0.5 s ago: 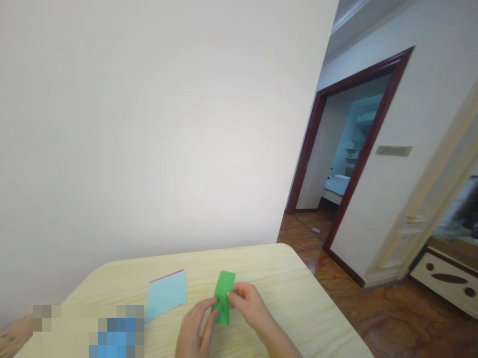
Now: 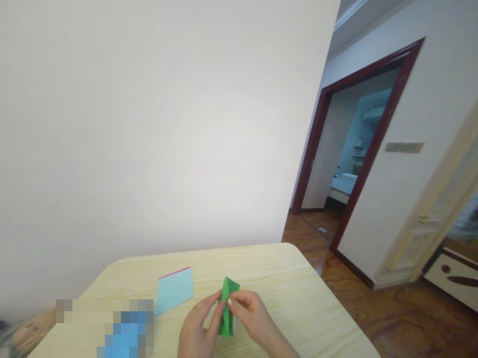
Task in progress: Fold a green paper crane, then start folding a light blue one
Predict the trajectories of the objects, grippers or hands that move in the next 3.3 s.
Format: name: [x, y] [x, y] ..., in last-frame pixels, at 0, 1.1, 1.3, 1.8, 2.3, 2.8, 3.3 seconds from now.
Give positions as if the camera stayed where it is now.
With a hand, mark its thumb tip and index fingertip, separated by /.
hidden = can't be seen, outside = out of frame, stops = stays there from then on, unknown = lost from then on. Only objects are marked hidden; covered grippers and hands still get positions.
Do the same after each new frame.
green origami paper: [227, 306] [235, 341] [237, 343] [236, 343] [236, 338] [234, 347] [233, 344]
left hand: [223, 306]/[224, 294] [228, 321]/[231, 317] [228, 322]/[232, 320] [227, 323]/[228, 328] [224, 325]/[226, 336] [226, 328]/[227, 337] [223, 336]/[224, 344]
right hand: [227, 299]/[222, 311] [238, 309]/[232, 309] [239, 309]/[232, 310] [237, 308]/[229, 310] [239, 298]/[234, 305] [233, 317]/[230, 319] [237, 306]/[233, 309]

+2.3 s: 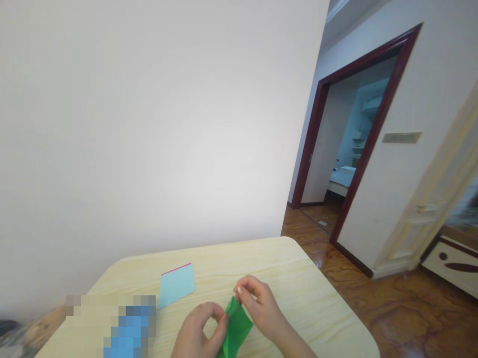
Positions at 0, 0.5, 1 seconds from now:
left hand: [224, 316]/[225, 326] [225, 319]/[227, 326] [223, 326]/[224, 333]
right hand: [237, 290]/[232, 297] [232, 308]/[229, 310] [235, 297]/[232, 300]

